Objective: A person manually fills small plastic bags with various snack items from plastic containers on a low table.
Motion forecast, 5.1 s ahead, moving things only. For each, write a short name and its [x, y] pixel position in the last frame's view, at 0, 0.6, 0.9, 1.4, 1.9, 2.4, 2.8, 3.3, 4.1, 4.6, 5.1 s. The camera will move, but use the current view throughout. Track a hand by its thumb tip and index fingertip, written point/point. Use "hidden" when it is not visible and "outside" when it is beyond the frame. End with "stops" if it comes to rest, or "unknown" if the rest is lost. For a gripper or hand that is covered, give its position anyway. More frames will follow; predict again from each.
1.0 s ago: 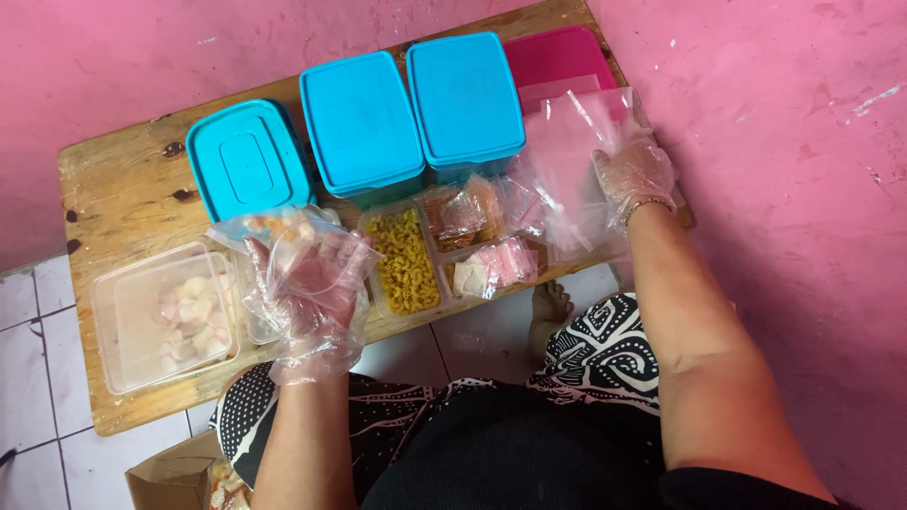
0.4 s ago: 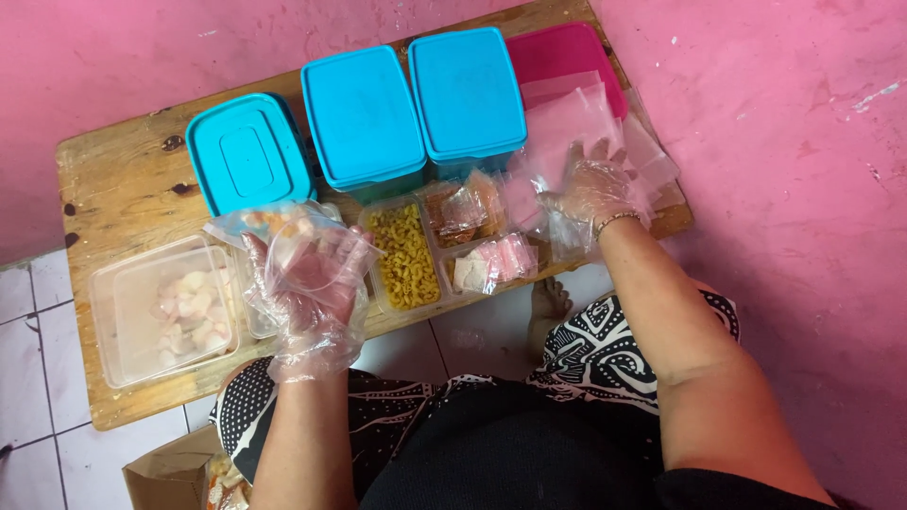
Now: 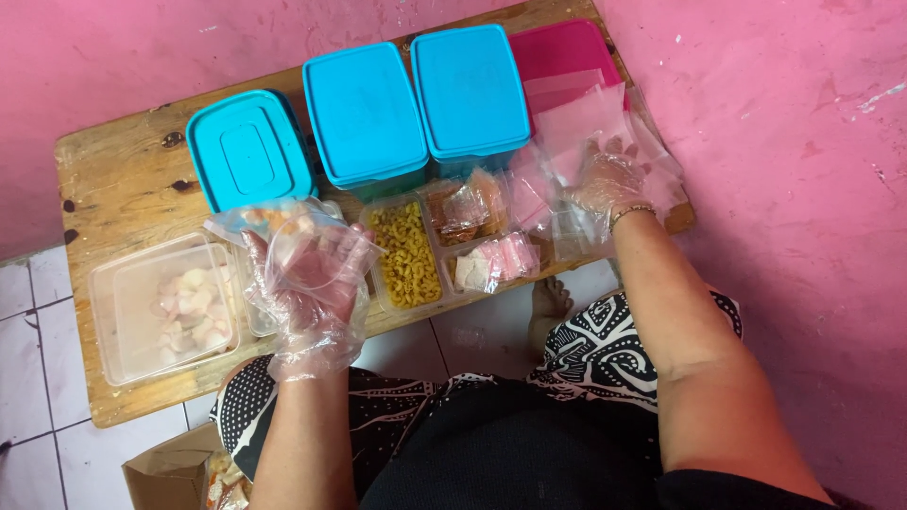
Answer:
small clear bag of snacks: [283, 222] [300, 236] [295, 251] [340, 248] [348, 269] [369, 279] [371, 285] [378, 298] [356, 290] [351, 288] [290, 287]
empty clear plastic bag: [578, 210] [526, 217] [350, 267] [336, 227] [347, 226] [373, 231] [372, 235] [393, 273] [373, 272] [355, 279] [262, 269]
left hand: [249, 247]/[297, 219] [262, 244]/[311, 241] [278, 255]/[352, 238] [219, 277]/[271, 246] [303, 281]/[316, 253] [334, 275]/[337, 260] [337, 284]/[335, 265] [334, 290]/[343, 268] [418, 330]/[280, 271] [385, 296]/[300, 257] [266, 305]/[184, 274]
right hand: [559, 190]/[594, 136] [489, 225]/[494, 203] [355, 315]/[311, 284] [381, 223]/[376, 239] [427, 210]/[416, 196] [432, 216]/[427, 201] [422, 259]/[404, 206] [425, 323]/[392, 293] [398, 289]/[392, 288] [370, 307]/[360, 305] [388, 195]/[373, 191]

